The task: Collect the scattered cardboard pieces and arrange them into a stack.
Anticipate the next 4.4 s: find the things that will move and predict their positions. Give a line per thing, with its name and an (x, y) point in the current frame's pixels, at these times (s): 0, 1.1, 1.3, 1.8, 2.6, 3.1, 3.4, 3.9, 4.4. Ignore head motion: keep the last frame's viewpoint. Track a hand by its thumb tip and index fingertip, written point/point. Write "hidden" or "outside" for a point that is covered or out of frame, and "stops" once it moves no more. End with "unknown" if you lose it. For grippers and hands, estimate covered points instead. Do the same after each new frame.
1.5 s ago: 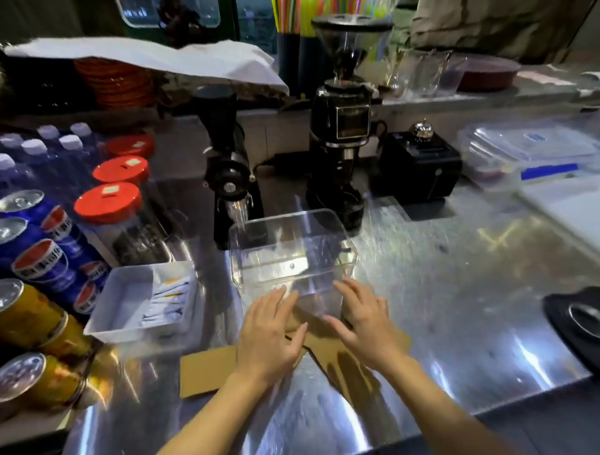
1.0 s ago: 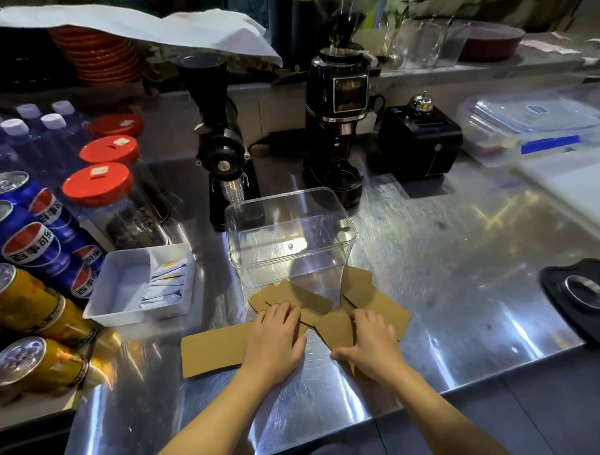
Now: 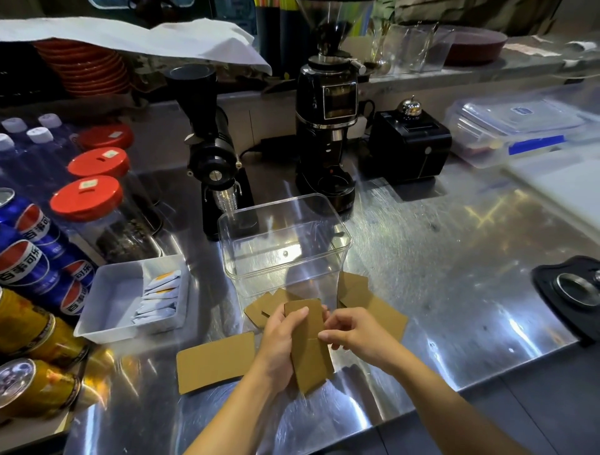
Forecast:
stack of brown cardboard sleeves: (308, 345) (317, 344) (312, 346) (304, 346) (293, 339) (306, 346) (293, 347) (263, 351) (245, 340)
brown cardboard sleeve: (380, 314) (340, 322) (327, 332) hidden hidden hidden hidden hidden hidden
brown cardboard sleeve: (352, 291) (352, 291) (352, 291) (353, 302) (345, 303) (307, 342) hidden hidden hidden
brown cardboard sleeve: (280, 303) (280, 303) (280, 303) (280, 303) (280, 303) (280, 303) (280, 303) (285, 300) (257, 305)
left hand: (310, 308)/(315, 307) (323, 302)/(328, 304) (320, 308)/(327, 305) (302, 307)/(300, 304) (281, 292)/(289, 299) (304, 300)/(319, 303) (294, 311)/(299, 290) (260, 316)/(258, 303) (235, 298)/(248, 302)
right hand: (315, 334)/(322, 338) (342, 321)/(348, 319) (329, 328)/(335, 328) (347, 298)/(354, 280) (344, 285)/(349, 265) (297, 321)/(298, 298) (290, 303)/(293, 296) (296, 333)/(307, 306) (290, 304)/(291, 295)

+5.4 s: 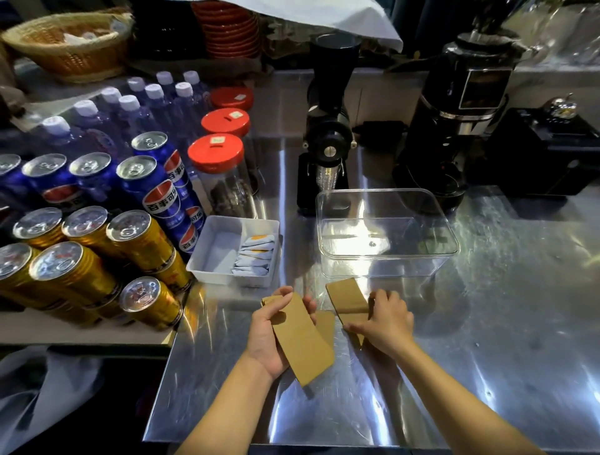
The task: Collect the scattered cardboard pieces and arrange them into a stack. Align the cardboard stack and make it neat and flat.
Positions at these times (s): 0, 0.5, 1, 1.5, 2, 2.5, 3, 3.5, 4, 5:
stack of brown cardboard sleeves: (300, 338) (308, 328) (328, 326) (340, 331) (354, 319) (371, 334) (406, 323) (414, 321) (411, 321) (399, 325)
brown cardboard sleeve: (351, 308) (358, 314) (366, 314) (371, 327) hidden hidden hidden hidden hidden hidden
left hand: (298, 298)/(296, 289) (300, 284)/(312, 297) (316, 280)/(327, 283) (338, 295)/(336, 278) (332, 274)/(342, 286) (406, 324)/(378, 274) (401, 351)/(403, 325) (399, 303)/(396, 313) (384, 300)/(394, 310) (373, 325)/(379, 312)
right hand: (343, 323)/(372, 302) (354, 324)/(375, 309) (358, 316)/(367, 304) (351, 324)/(364, 320) (386, 297)/(381, 293) (402, 302)/(407, 279) (429, 323)/(431, 312) (429, 331)/(437, 320) (434, 306)/(435, 300) (432, 313)/(427, 323)

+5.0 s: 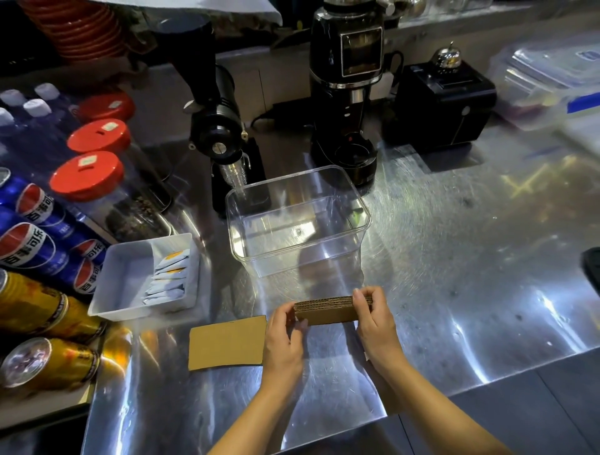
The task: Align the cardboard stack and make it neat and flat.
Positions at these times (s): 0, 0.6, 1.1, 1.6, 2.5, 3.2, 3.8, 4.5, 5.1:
stack of brown cardboard sleeves: (327, 311) (335, 311) (307, 285) (229, 330) (234, 340) (245, 335) (259, 326) (257, 332) (264, 329)
small pile of brown cardboard sleeves: (228, 343) (228, 343) (228, 343) (228, 343) (242, 338) hidden hidden hidden hidden
left hand: (303, 317)/(306, 303) (302, 317)/(308, 307) (269, 289)/(266, 269) (190, 333)/(195, 319) (223, 351)/(212, 332) (219, 323)/(224, 311) (225, 308)/(246, 310) (244, 367)/(225, 317) (239, 358)/(229, 328)
right hand: (355, 291)/(353, 301) (369, 313)/(362, 300) (342, 288)/(343, 280) (260, 327)/(266, 322) (251, 345)/(254, 330) (260, 311)/(263, 314) (282, 295)/(278, 312) (283, 295)/(277, 311) (274, 329)/(284, 288)

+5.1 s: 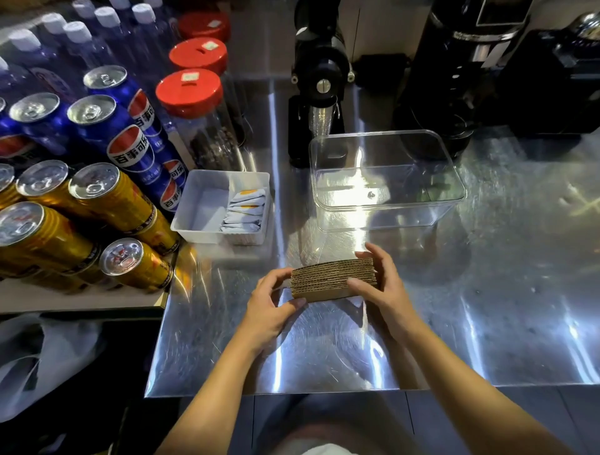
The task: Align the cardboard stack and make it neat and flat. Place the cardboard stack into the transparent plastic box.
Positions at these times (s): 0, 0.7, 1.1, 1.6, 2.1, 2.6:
stack of brown cardboard sleeves: (334, 280) (330, 278) (358, 219) (382, 149) (372, 166) (367, 172)
left hand: (304, 300)/(298, 271) (304, 295)/(298, 271) (326, 234)/(325, 208) (355, 154)/(361, 145) (349, 169)/(354, 167) (348, 169)/(338, 174)
right hand: (348, 281)/(359, 245) (361, 288)/(362, 261) (393, 231)/(402, 205) (411, 155)/(411, 147) (397, 168)/(400, 164) (389, 172)/(396, 171)

